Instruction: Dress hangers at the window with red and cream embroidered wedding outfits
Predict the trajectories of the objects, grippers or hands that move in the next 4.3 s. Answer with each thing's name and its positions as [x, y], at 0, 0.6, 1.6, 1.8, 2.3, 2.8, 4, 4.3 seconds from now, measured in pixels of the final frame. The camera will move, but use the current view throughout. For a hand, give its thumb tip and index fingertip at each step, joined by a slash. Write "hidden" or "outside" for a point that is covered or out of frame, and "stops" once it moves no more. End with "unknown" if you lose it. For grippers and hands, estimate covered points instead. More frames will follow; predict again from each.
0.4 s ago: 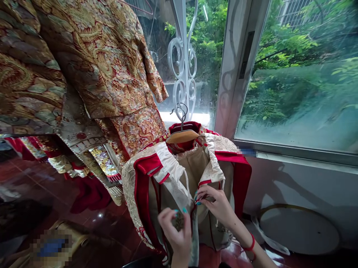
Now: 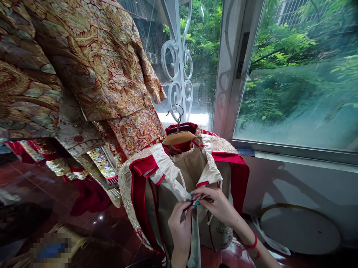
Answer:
left hand: [190, 206]/[192, 206] [192, 202]/[188, 206] [183, 218]/[179, 213] [189, 217]/[184, 211] [185, 218]/[187, 221] [187, 199]/[187, 202] [174, 192]/[172, 193] [147, 159]/[138, 153]
right hand: [197, 201]/[191, 197] [201, 195]/[197, 204] [192, 210]/[186, 211] [191, 212]/[184, 211] [190, 193]/[184, 195] [191, 196]/[187, 202] [210, 151]/[209, 144] [212, 151]/[211, 146]

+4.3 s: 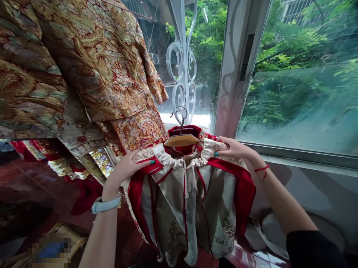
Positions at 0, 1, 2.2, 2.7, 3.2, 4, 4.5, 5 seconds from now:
left hand: [150, 161]/[141, 154] [155, 176]/[138, 174] [192, 213]/[188, 204] [207, 224]/[212, 236] [209, 244]/[215, 262] [192, 186]/[193, 192] [197, 191]/[199, 202] [189, 193]/[203, 202]
right hand: [215, 153]/[214, 149] [225, 160]/[228, 155] [181, 174]/[180, 182] [180, 161]/[184, 167] [174, 161]/[178, 162] [199, 176]/[194, 172] [185, 176]/[183, 179] [187, 183]/[185, 183]

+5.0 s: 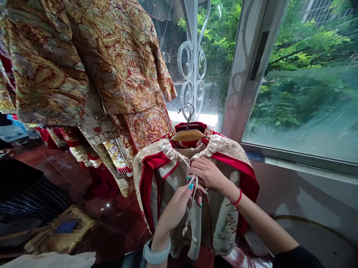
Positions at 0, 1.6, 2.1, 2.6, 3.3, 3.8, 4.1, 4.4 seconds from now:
right hand: [190, 175]/[188, 176] [222, 154]/[222, 155] [227, 167]/[226, 172] [216, 139]/[215, 138] [224, 139]/[226, 130] [200, 156]/[200, 164] [205, 162]/[208, 171] [212, 154]/[212, 161]

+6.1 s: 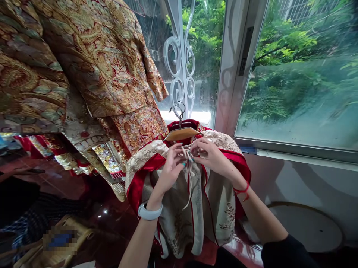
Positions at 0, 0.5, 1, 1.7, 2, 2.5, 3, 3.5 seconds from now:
left hand: [186, 163]/[184, 146] [184, 155]/[182, 159] [172, 161]/[171, 169] unknown
right hand: [193, 157]/[191, 155] [188, 155]/[188, 159] [199, 152]/[200, 157] [183, 148]/[182, 151] [184, 151]/[182, 153] [204, 148]/[198, 153] [202, 145]/[200, 151] [207, 149]/[207, 155]

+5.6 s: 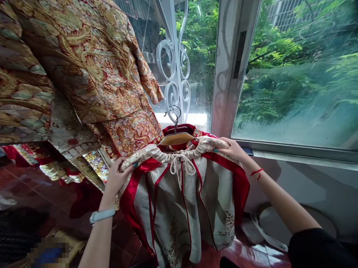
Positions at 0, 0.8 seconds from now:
left hand: [133, 167]/[128, 164] [162, 163]/[154, 151]
right hand: [217, 150]/[217, 145] [214, 144]/[208, 139]

